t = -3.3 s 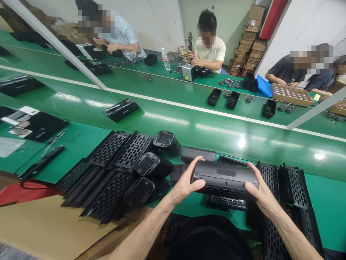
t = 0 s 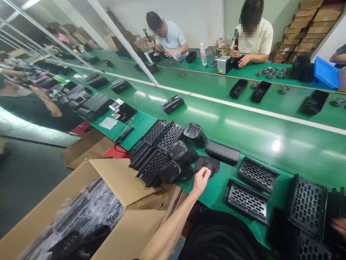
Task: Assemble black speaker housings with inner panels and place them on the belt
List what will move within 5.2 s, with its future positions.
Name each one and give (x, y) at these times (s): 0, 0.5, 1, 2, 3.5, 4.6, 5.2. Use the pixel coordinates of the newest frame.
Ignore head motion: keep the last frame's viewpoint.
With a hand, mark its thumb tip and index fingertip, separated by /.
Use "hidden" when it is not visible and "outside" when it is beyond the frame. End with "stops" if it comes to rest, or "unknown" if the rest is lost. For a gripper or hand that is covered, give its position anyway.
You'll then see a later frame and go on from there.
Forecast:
curved black perforated grille panel: (246, 200) (246, 200) (246, 201) (247, 204) (246, 206) (246, 196) (237, 186)
black fabric liner sheet: (208, 167) (210, 179) (245, 197) (249, 200) (249, 200) (239, 191) (224, 180)
left hand: (210, 170)/(210, 175) (214, 188)/(214, 178) (233, 189)/(231, 188) (232, 193)/(226, 189) (225, 199)/(226, 188) (222, 193)/(226, 178) (216, 184)/(220, 174)

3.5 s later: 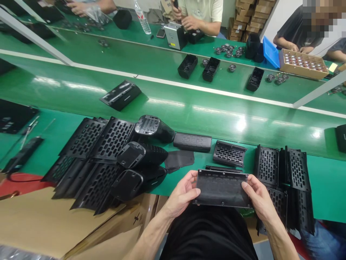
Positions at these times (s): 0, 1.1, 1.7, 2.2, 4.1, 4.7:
black speaker housing: (155, 129) (155, 129) (155, 129) (155, 129) hidden (225, 157)
curved black perforated grille panel: (223, 188) (222, 179) (212, 173) (201, 167) (176, 178) (207, 165)
black fabric liner sheet: (223, 189) (223, 179) (214, 173) (203, 167) (180, 176) hidden
left hand: (202, 190)/(202, 178) (198, 186)/(200, 168) (189, 179)/(193, 166) (177, 171)/(182, 164) (164, 160)/(195, 159) (197, 156)/(221, 144)
right hand: (243, 182)/(245, 184) (247, 165)/(245, 164) (236, 160)/(234, 159) (220, 150)/(220, 150) unknown

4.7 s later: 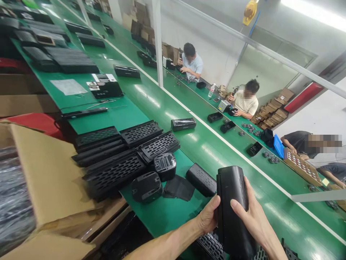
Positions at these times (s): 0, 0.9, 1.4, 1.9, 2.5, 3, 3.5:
black speaker housing: (235, 211) (242, 195) (245, 202) (238, 203) (238, 216) (236, 220) (230, 225)
curved black perforated grille panel: (221, 209) hidden hidden hidden hidden hidden (230, 229)
left hand: (218, 196)/(234, 196) (226, 183)/(229, 166) (224, 187)/(228, 164) (217, 192)/(220, 173) (221, 215)/(223, 182) (221, 208)/(221, 186) (218, 202)/(216, 190)
right hand: (233, 199)/(245, 177) (239, 219)/(263, 206) (258, 238)/(273, 211) (241, 219)/(249, 191) (254, 240)/(263, 214) (256, 246)/(261, 218) (255, 233)/(252, 217)

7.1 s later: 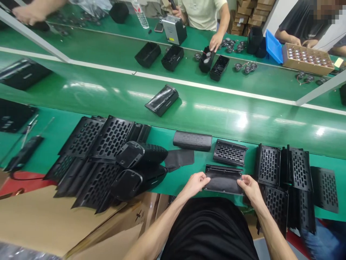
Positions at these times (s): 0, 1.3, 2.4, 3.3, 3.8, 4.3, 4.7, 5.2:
left hand: (209, 179)/(204, 183) (204, 171)/(198, 179) (206, 174)/(202, 175) (208, 174)/(205, 171) (209, 168)/(203, 174) (219, 167)/(219, 156) (224, 167)/(227, 167) (225, 165)/(228, 163)
right hand: (237, 179)/(240, 179) (246, 176)/(245, 175) (248, 172)/(247, 173) (249, 170)/(248, 167) (248, 169)/(248, 169) (245, 169)/(244, 169) (245, 171)/(245, 170) (248, 167)/(246, 167)

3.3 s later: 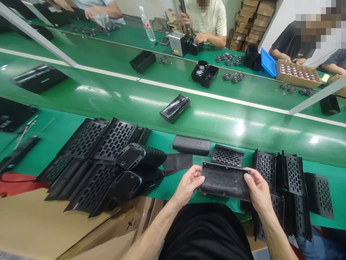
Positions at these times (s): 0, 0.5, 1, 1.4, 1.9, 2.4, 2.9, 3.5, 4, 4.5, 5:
curved black perforated grille panel: (225, 181) (225, 182) (224, 183) (224, 186) (226, 183) (227, 181) (226, 179) (226, 175) (227, 174) (230, 176) (230, 175)
black fabric liner sheet: (225, 182) (225, 183) (224, 183) (224, 187) (226, 184) (227, 182) (226, 180) (226, 176) (227, 175) (230, 177) (230, 176)
left hand: (206, 176)/(204, 174) (207, 171)/(202, 176) (217, 169)/(217, 160) (222, 170)/(225, 170) (223, 168)/(226, 166) (225, 165)/(226, 168) (223, 164)/(226, 164) (228, 162)/(227, 163) (229, 162)/(228, 162) (228, 163)/(227, 161) (215, 176)/(215, 173)
right hand: (246, 173)/(245, 171) (245, 172)/(245, 172) (242, 171)/(241, 173) (242, 173)/(242, 173) (245, 170)/(243, 171) (240, 170)/(242, 169) (240, 167)/(242, 167) (234, 164)/(234, 164) (236, 163)/(236, 163) (249, 169)/(251, 176) (251, 171)/(250, 174)

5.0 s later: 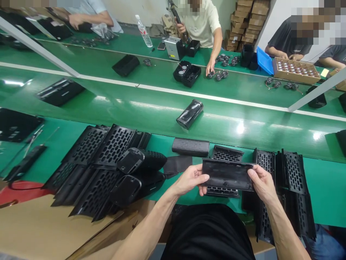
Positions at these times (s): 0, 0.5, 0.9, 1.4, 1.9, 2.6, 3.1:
curved black perforated grille panel: (228, 176) (228, 175) (228, 169) (227, 167) (228, 166) (239, 150) (222, 163)
black fabric liner sheet: (228, 176) (228, 176) (228, 170) (227, 167) (228, 166) (239, 151) (222, 164)
left hand: (212, 177)/(213, 174) (210, 177)/(213, 175) (210, 169)/(211, 174) (210, 166)/(212, 172) (210, 162)/(211, 170) (213, 144)/(216, 156) (192, 165)/(203, 170)
right hand: (249, 170)/(249, 174) (248, 170)/(246, 172) (248, 163)/(246, 171) (247, 162)/(246, 171) (248, 160)/(248, 171) (266, 145)/(258, 151) (243, 147)/(242, 155)

